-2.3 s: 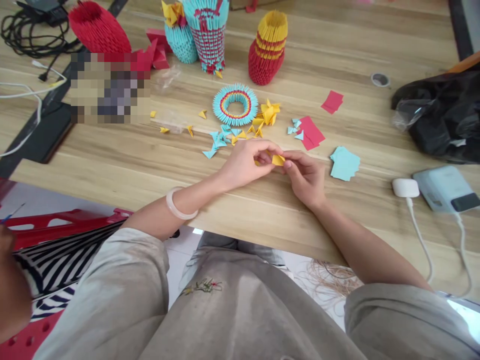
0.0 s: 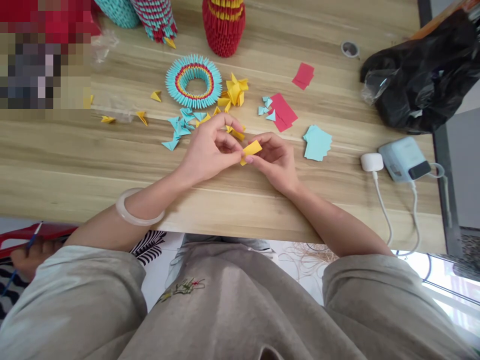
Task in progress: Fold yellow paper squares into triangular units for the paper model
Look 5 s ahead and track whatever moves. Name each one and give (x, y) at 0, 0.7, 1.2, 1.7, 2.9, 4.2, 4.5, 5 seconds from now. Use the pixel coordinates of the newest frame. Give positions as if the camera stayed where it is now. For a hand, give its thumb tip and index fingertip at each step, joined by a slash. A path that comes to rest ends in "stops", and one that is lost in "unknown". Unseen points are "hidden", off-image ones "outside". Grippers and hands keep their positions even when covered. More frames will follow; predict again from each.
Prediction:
yellow folding paper: (251, 150) (244, 160) (245, 161) (245, 159) (245, 146) (248, 143) (247, 145) (249, 148)
left hand: (250, 157)/(241, 135) (253, 152)/(236, 136) (255, 152)/(236, 138) (256, 155)/(238, 138) (249, 153)/(236, 145) (249, 150)/(247, 147) stops
right hand: (246, 159)/(253, 151) (252, 163)/(244, 162) (255, 165)/(243, 161) (255, 159)/(248, 152) (248, 156)/(251, 153) (251, 153)/(250, 154) stops

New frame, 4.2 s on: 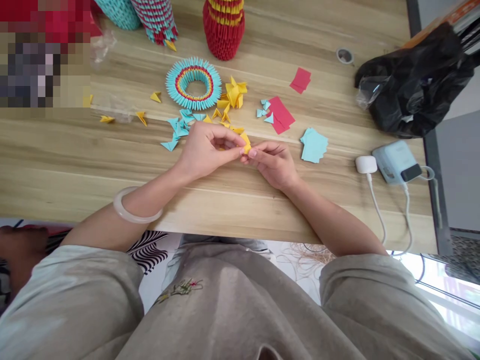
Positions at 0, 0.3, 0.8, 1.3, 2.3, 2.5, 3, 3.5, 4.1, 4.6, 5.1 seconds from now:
left hand: (247, 152)/(245, 149) (246, 151)/(245, 148) (249, 153)/(245, 149) (245, 151)/(244, 148) (247, 151)/(244, 145) (248, 151)/(244, 145) (245, 151)/(242, 146) (244, 153)/(242, 146) (246, 162)/(245, 152) (247, 161)/(246, 152) (246, 154)/(246, 142)
right hand: (249, 154)/(248, 156) (250, 152)/(248, 155) (249, 155)/(250, 156) (251, 161)/(243, 162) (244, 159)/(243, 159) (245, 158)/(247, 151) (249, 156)/(247, 150) (244, 162)/(242, 163) (244, 160)/(250, 154) (244, 158)/(253, 155) (250, 151)/(247, 154)

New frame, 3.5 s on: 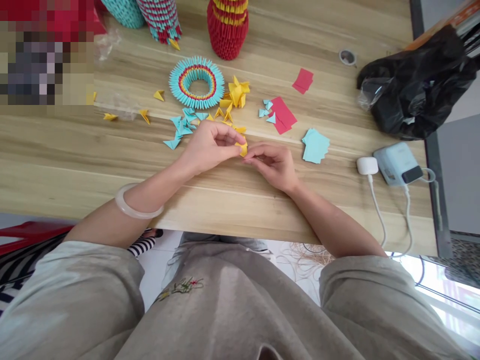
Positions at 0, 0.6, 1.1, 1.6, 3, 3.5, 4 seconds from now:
right hand: (246, 161)/(243, 162) (246, 159)/(252, 153) (246, 157)/(255, 154) (252, 150)/(249, 153) (250, 159)/(247, 162) (247, 152)/(246, 158) (247, 154)/(245, 155)

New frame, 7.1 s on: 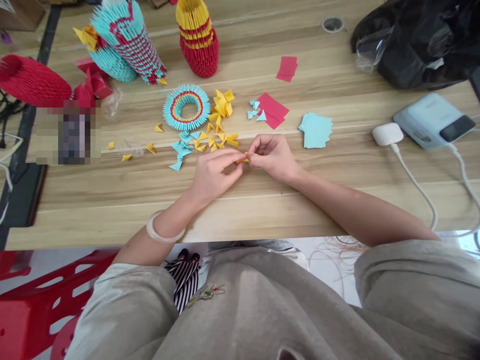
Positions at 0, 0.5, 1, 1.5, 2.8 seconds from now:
yellow folding paper: (244, 159) (241, 156) (242, 160) (238, 150) (240, 151)
left hand: (241, 162)/(250, 160) (242, 158)/(243, 154) (248, 166)/(247, 152) (242, 154)/(234, 146) (244, 155)/(236, 147)
right hand: (242, 161)/(252, 157) (243, 160)/(247, 154) (242, 160)/(248, 157) (239, 162)/(246, 157) (243, 157)/(245, 148)

